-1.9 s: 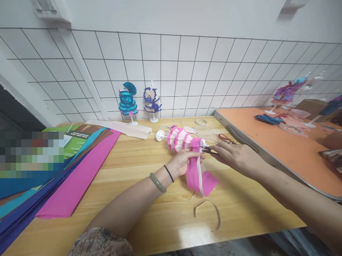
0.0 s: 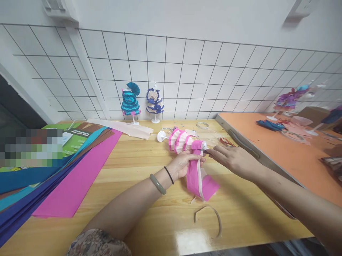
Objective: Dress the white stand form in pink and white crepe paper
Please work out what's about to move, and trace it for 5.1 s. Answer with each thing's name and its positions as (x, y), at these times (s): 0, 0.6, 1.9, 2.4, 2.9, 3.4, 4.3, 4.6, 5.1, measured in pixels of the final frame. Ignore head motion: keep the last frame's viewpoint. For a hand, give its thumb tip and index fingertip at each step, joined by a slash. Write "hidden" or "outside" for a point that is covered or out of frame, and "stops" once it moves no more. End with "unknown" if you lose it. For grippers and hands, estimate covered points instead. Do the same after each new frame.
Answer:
dress form with pink and white ruffled dress: (182, 142) (182, 141) (181, 140) (181, 141) (181, 139) (180, 137) (171, 142) stops
black and yellow thread snips: (207, 151) (212, 153) (207, 150) (212, 149) (221, 169) (227, 176) stops
long pink crepe strip with white edge: (199, 181) (199, 180) (198, 181) (199, 181) (199, 180) (199, 179) (188, 199) stops
left hand: (203, 157)/(203, 153) (202, 157)/(201, 153) (203, 156)/(203, 150) (202, 156)/(203, 150) (201, 156)/(200, 150) (202, 153)/(202, 145) (170, 123)/(162, 108) (177, 124)/(172, 108) (175, 123)/(168, 106)
right hand: (216, 156)/(208, 152) (218, 159)/(213, 152) (217, 155)/(207, 151) (220, 155)/(216, 146) (223, 169)/(218, 166) (210, 136)/(207, 139) (176, 107)/(172, 110) (171, 109)/(168, 112) (177, 120)/(171, 111)

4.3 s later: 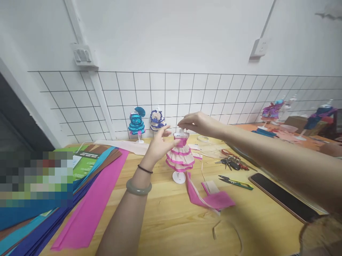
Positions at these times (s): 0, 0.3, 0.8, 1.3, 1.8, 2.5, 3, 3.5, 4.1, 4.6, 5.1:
dress form with pink and white ruffled dress: (180, 155) (180, 156) (179, 157) (179, 155) (178, 156) (171, 154) (169, 154) (170, 154) (172, 155) (173, 159) (173, 162)
left hand: (178, 139)/(169, 127) (184, 139)/(177, 126) (182, 139)/(174, 125) (179, 141)/(174, 126) (178, 139)/(174, 126) (168, 136)/(164, 125) (166, 135)/(165, 128) (168, 136)/(167, 130) (170, 137)/(171, 130) (171, 139)/(172, 133) (172, 140)/(173, 134)
right hand: (181, 126)/(178, 128) (178, 128)/(175, 130) (184, 136)/(177, 129) (182, 136)/(174, 132) (184, 139)/(180, 125) (174, 144)/(174, 144) (173, 145)/(171, 148) (173, 144)/(176, 146) (176, 145)/(180, 153) (182, 148)/(180, 142) (184, 153)/(178, 148)

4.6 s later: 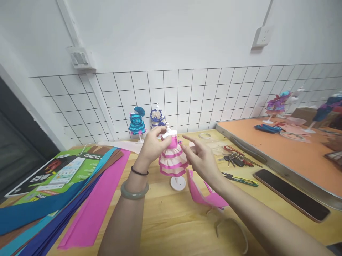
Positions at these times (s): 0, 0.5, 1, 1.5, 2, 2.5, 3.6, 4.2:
dress form with pink and white ruffled dress: (173, 158) (173, 160) (172, 161) (172, 161) (172, 161) (173, 160) (182, 158) (170, 154)
left hand: (170, 137)/(172, 131) (171, 139)/(173, 132) (170, 138)/(172, 134) (170, 138)/(171, 133) (169, 138)/(170, 129) (173, 141)/(171, 126) (173, 141)/(165, 123) (174, 138)/(169, 125)
right hand: (182, 147)/(180, 140) (185, 152)/(178, 147) (177, 146)/(177, 146) (176, 146)/(181, 151) (176, 148)/(180, 152) (176, 136)/(174, 136) (176, 124)/(176, 123) (167, 125)/(165, 118)

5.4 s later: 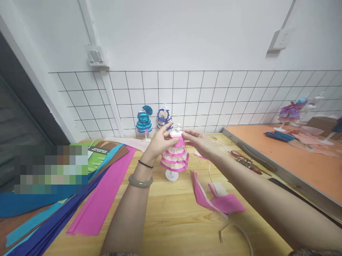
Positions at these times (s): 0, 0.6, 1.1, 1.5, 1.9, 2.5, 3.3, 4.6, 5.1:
dress form with pink and white ruffled dress: (175, 154) (174, 154) (174, 154) (174, 154) (176, 154) (188, 153) (190, 152) (187, 152) (181, 155)
left hand: (180, 140)/(173, 122) (180, 139)/(172, 122) (179, 139)/(172, 122) (179, 142)/(173, 122) (173, 135)/(173, 123) (190, 141)/(182, 127) (188, 139)/(187, 137) (183, 138)/(181, 131) (186, 138)/(184, 132)
right hand: (183, 134)/(179, 133) (187, 130)/(180, 135) (182, 132)/(178, 136) (181, 134)/(177, 133) (184, 134)/(179, 134) (195, 127)/(191, 131) (197, 126)/(196, 131) (197, 127)/(193, 131) (191, 133)/(184, 135)

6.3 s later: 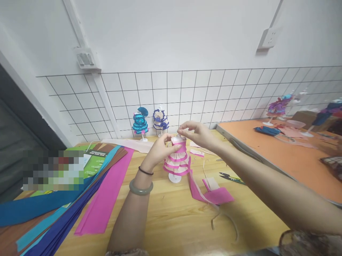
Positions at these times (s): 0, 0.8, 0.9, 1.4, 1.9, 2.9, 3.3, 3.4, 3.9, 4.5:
dress form with pink and white ruffled dress: (177, 158) (174, 141) (171, 140) (168, 140) stops
long pink crepe strip with white edge: (208, 196) (208, 196) (208, 196) (208, 196) (208, 196) (208, 196) (201, 196) (199, 193) (165, 181) (134, 189)
small white crepe piece with pink edge: (211, 184) (211, 184) (211, 184) (211, 184) (211, 184) (211, 184) (211, 182) (211, 182) (214, 190) (214, 189)
left hand: (181, 147)/(177, 139) (115, 131)/(125, 128) (115, 131)/(124, 129) (121, 131)/(129, 129) (125, 131)/(132, 130) (190, 159)/(195, 158) (198, 191)/(197, 193) (199, 189)/(197, 192) (155, 182)/(157, 178) (166, 184)/(167, 179)
right hand: (179, 131)/(179, 134) (173, 116)/(174, 120) (171, 116)/(172, 119) (167, 117)/(168, 119) (168, 116)/(168, 118) (223, 205)/(217, 198) (211, 201)/(207, 198) (212, 197)/(208, 197) (227, 197)/(222, 193) (212, 181)/(208, 174)

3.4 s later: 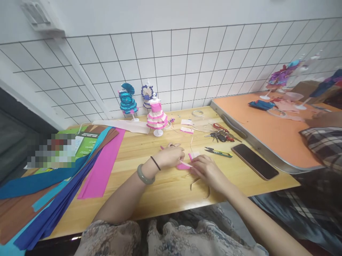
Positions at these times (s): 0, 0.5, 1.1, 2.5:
long pink crepe strip with white edge: (182, 166) (150, 158) (123, 166) (123, 166)
left hand: (182, 162)/(180, 165) (141, 159)/(143, 155) (152, 160)/(153, 156) (162, 162)/(165, 160)
right hand: (192, 168)/(190, 168) (206, 168)/(202, 165) (196, 155)/(193, 149) (211, 124)/(211, 121)

